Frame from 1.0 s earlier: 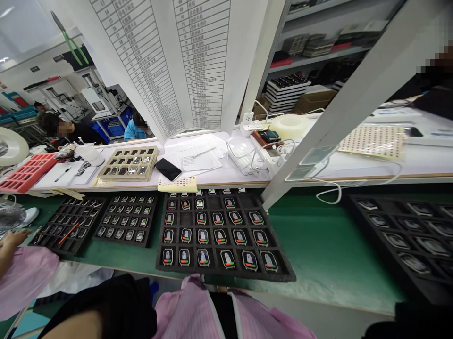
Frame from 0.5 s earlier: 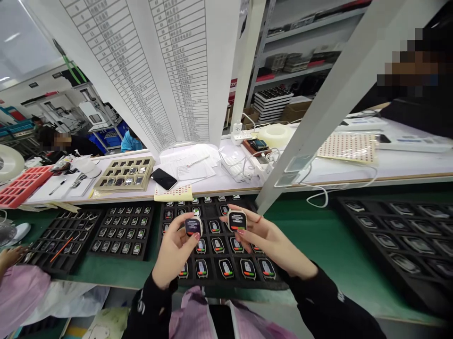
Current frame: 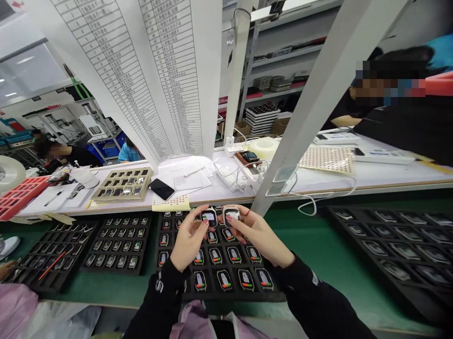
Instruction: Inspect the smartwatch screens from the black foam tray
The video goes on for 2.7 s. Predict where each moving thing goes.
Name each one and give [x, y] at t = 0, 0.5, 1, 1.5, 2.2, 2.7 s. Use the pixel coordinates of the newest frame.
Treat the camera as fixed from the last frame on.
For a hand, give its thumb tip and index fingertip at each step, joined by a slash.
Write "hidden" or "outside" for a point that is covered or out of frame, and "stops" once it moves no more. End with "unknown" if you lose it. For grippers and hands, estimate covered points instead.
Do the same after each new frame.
smartwatch with square screen: [209, 218] [213, 193] [229, 162] [235, 161] [238, 167] [239, 181]
smartwatch with square screen: [231, 217] [238, 185] [262, 162] [269, 163] [269, 172] [264, 182]
left hand: [208, 219]/[207, 206] [216, 199]/[213, 184] [236, 169]/[231, 151] [243, 170]/[238, 149] [245, 173]/[240, 154] [245, 186]/[240, 169]
right hand: [227, 216]/[223, 210] [243, 178]/[229, 178] [272, 152]/[252, 153] [280, 153]/[258, 153] [272, 183]/[256, 156] [267, 184]/[250, 169]

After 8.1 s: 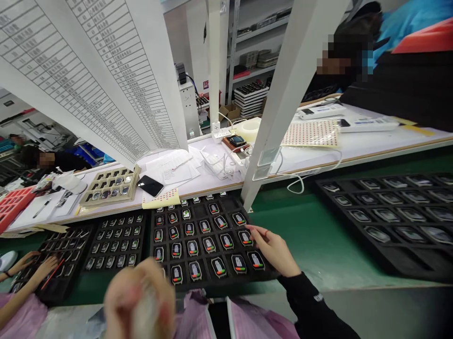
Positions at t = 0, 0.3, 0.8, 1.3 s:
smartwatch with square screen: [145, 306] [203, 245] [202, 247] [204, 249]
left hand: [192, 292]/[180, 245] [206, 254]/[200, 228] [204, 258]/[200, 233] [200, 259]/[203, 234]
right hand: [249, 229]/[243, 227] [217, 246]/[200, 233] [203, 254]/[195, 235] [203, 256]/[194, 234]

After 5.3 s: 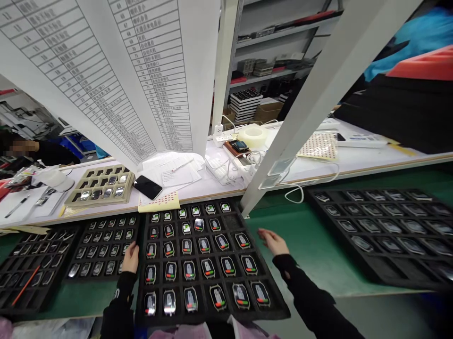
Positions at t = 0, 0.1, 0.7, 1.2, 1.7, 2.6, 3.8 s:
smartwatch with square screen: [225, 206] [225, 206] [225, 206] [225, 206] [231, 227] [234, 244] [220, 255]
smartwatch with square screen: [186, 227] [186, 227] [186, 227] [186, 227] [187, 229] [189, 233] [197, 267]
right hand: [260, 229]/[251, 231] [255, 217]/[248, 216] [222, 203]/[226, 204] [223, 200]/[224, 202] [232, 218]/[231, 220] [234, 237]/[226, 234] [218, 253]/[213, 242]

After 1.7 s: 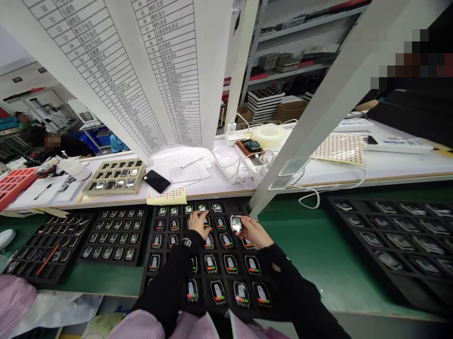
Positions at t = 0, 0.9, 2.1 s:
smartwatch with square screen: [236, 224] [236, 239] [221, 246]
smartwatch with square screen: [191, 223] [192, 224] [199, 243]
left hand: [209, 228]/[206, 212] [194, 233]/[193, 217] [199, 240]/[200, 233]
right hand: [238, 216]/[237, 218] [238, 233]/[230, 230] [220, 245]/[216, 236]

